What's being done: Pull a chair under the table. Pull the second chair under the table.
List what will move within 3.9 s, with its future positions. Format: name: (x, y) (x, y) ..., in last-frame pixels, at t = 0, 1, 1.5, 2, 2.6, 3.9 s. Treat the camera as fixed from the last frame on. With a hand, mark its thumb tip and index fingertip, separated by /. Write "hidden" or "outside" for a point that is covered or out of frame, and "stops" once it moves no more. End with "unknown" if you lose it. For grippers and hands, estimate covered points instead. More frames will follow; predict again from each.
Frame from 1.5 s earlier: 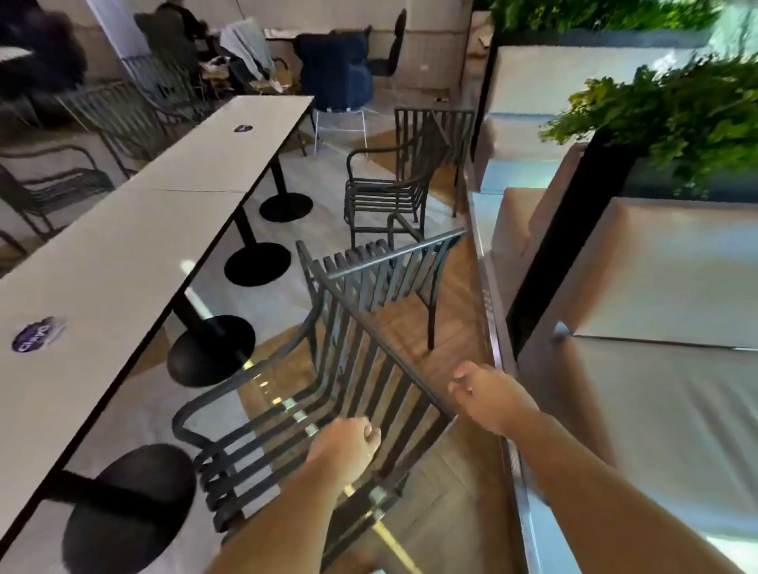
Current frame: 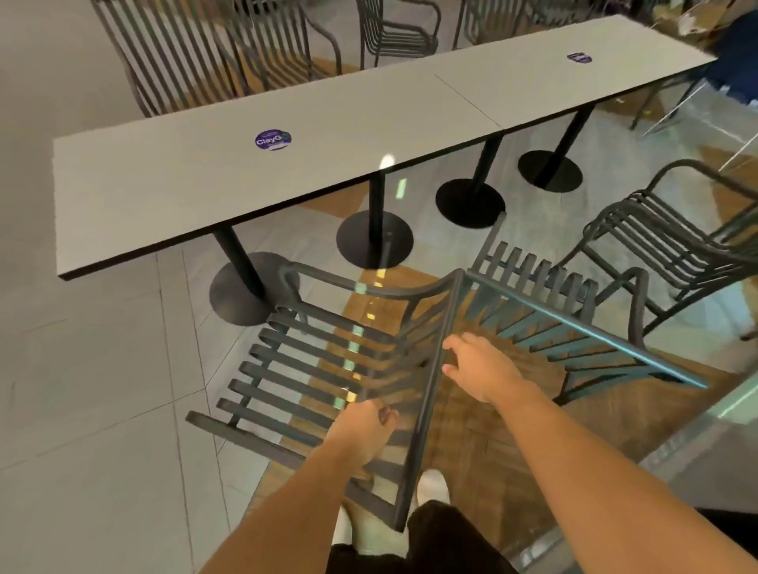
dark gray slatted metal armchair: (343, 385) (349, 378) (303, 367) (244, 362) (227, 317) (314, 258)
left hand: (393, 408)/(390, 419) (410, 429)/(403, 401) (308, 438)/(322, 406) (205, 433)/(238, 405) (184, 381)/(212, 358) (327, 256)/(316, 264)
right hand: (446, 362)/(445, 342) (440, 340)/(432, 333) (376, 363)/(378, 353) (305, 372)/(307, 364) (275, 334)/(280, 324) (373, 266)/(390, 275)

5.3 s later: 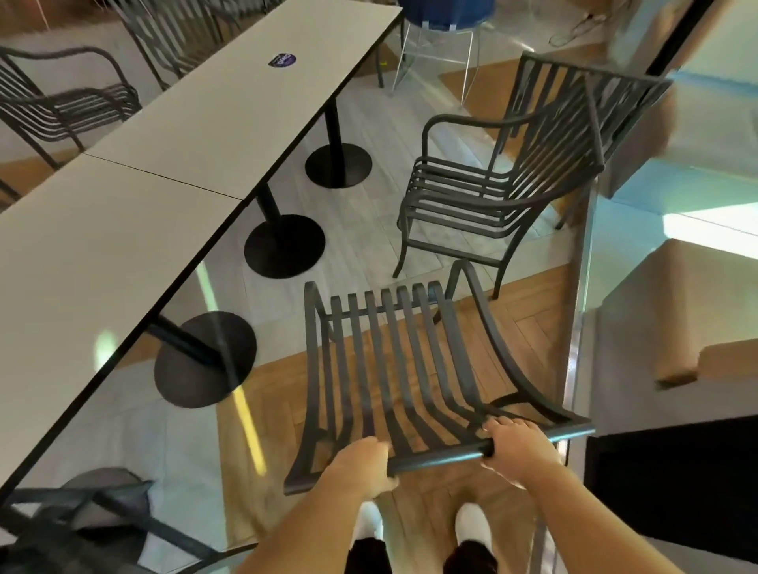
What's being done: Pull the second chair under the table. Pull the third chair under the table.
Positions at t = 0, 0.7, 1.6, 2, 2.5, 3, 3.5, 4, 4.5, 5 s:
dark gray slatted metal armchair: (403, 385) (406, 389) (338, 388) (302, 396) (265, 390) (247, 385) (249, 385) (246, 321) stops
left hand: (397, 480)/(385, 452) (379, 476)/(376, 474) (336, 492)/(335, 484) (314, 485)/(316, 484) (283, 459)/(286, 458) (241, 460)/(244, 458) (257, 412)/(232, 424) (263, 257)/(261, 265) (394, 179)/(388, 189) (484, 134)/(478, 144)
right hand: (479, 452)/(480, 428) (492, 447)/(487, 442) (427, 403)/(419, 402) (385, 374)/(378, 377) (335, 344)/(332, 348) (305, 350)/(302, 351) (290, 350)/(288, 342) (298, 237)/(314, 242) (454, 171)/(465, 182) (545, 134)/(546, 144)

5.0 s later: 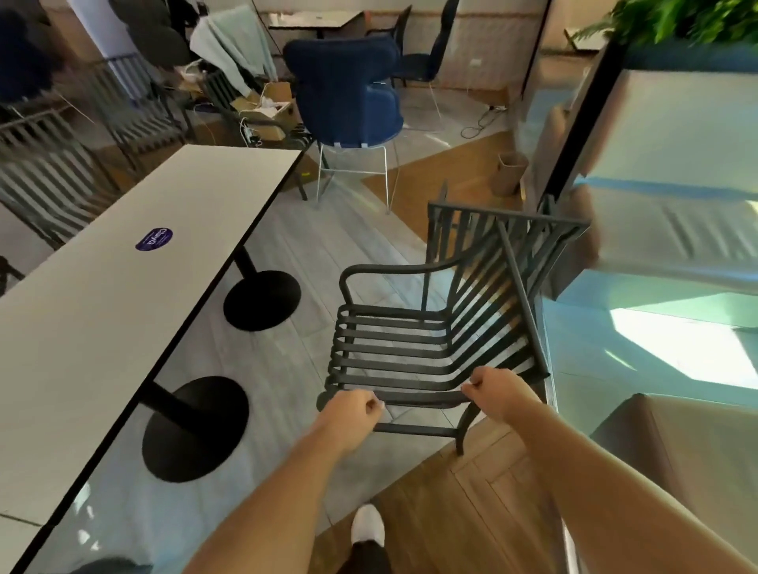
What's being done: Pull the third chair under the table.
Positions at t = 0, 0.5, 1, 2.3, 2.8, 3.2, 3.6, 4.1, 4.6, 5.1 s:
dark gray slatted metal armchair: (432, 337) (432, 337) (432, 337) (420, 356) (396, 383) (374, 410) (344, 430) (293, 438) (261, 425) (257, 423)
left hand: (381, 403)/(379, 411) (434, 305)/(428, 316) (476, 293)/(473, 302) (518, 347)/(504, 348) (470, 412)/(457, 402) (451, 465)/(437, 449) (409, 500)/(399, 482) (348, 493)/(343, 486) (289, 473)/(289, 463) (298, 412)/(279, 442)
right hand: (465, 383)/(470, 385) (507, 299)/(510, 300) (523, 267)/(519, 268) (504, 288)/(493, 287) (480, 342)/(473, 335) (468, 381)/(459, 369) (433, 400)/(424, 391) (371, 391)/(365, 389) (321, 377)/(312, 375) (309, 390)/(301, 378)

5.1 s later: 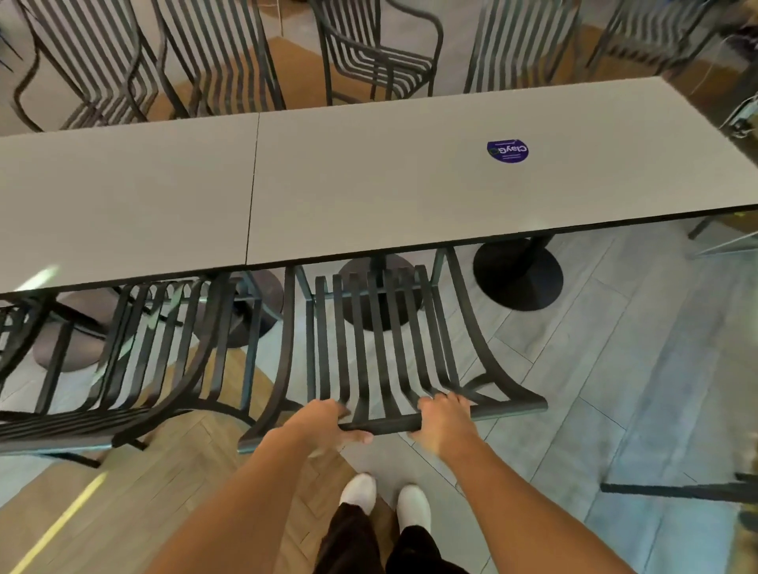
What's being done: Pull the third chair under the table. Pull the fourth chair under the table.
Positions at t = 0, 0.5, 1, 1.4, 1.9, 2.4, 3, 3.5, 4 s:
dark gray slatted metal armchair: (381, 355) (424, 330) stops
left hand: (373, 437)/(346, 419) (461, 358)/(442, 371) (707, 492)/(661, 476) outside outside outside outside outside outside
right hand: (407, 430)/(421, 407) (528, 383)/(537, 398) outside outside outside outside outside outside outside

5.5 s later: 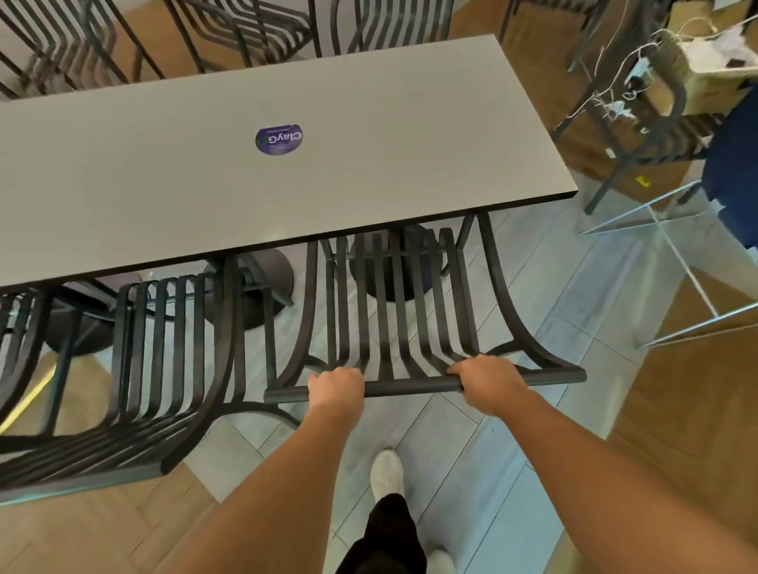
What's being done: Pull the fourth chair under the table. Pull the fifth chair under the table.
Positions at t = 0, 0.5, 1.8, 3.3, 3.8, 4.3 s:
dark gray slatted metal armchair: (397, 320) (396, 314) (379, 354) stops
left hand: (346, 391)/(352, 384) (432, 351)/(404, 333) (581, 101)/(572, 121) outside outside outside
right hand: (466, 382)/(451, 377) (489, 335)/(501, 343) (634, 86)/(647, 95) outside outside outside

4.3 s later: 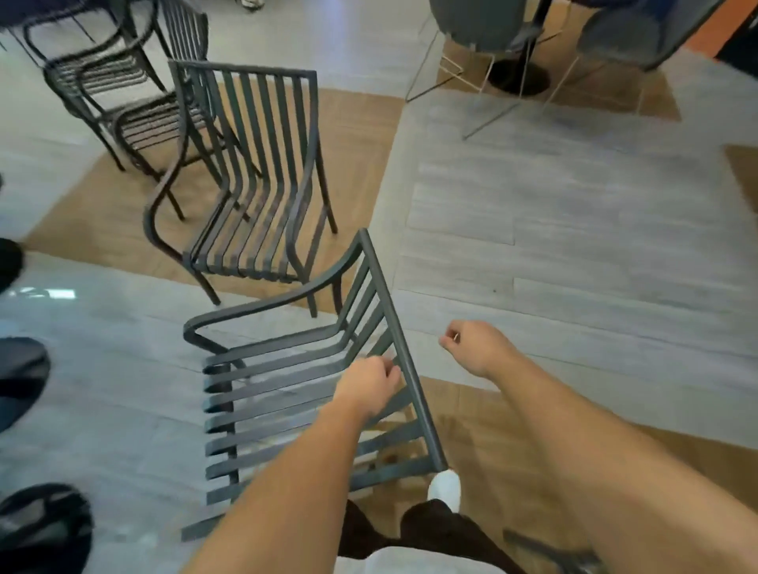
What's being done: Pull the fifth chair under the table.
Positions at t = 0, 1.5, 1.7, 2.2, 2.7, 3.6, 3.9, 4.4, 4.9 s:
dark gray slatted metal armchair: (314, 396) (314, 396) (314, 396) (319, 392) (320, 400) (228, 415) (190, 422) (125, 450) (76, 475)
left hand: (394, 366)/(389, 389) (354, 415)/(372, 430) (360, 427)/(376, 435) (409, 352)/(400, 378) (405, 382)/(376, 373) (270, 400)/(252, 390) (205, 412)/(191, 405) (117, 434)/(106, 427) (57, 450)/(48, 445)
right hand: (443, 336)/(452, 345) (359, 339)/(365, 336) (364, 340)/(366, 337) (387, 329)/(373, 317) (384, 313)/(374, 322) (261, 327)/(254, 343) (199, 339)/(196, 354) (108, 362)/(102, 378) (41, 384)/(41, 399)

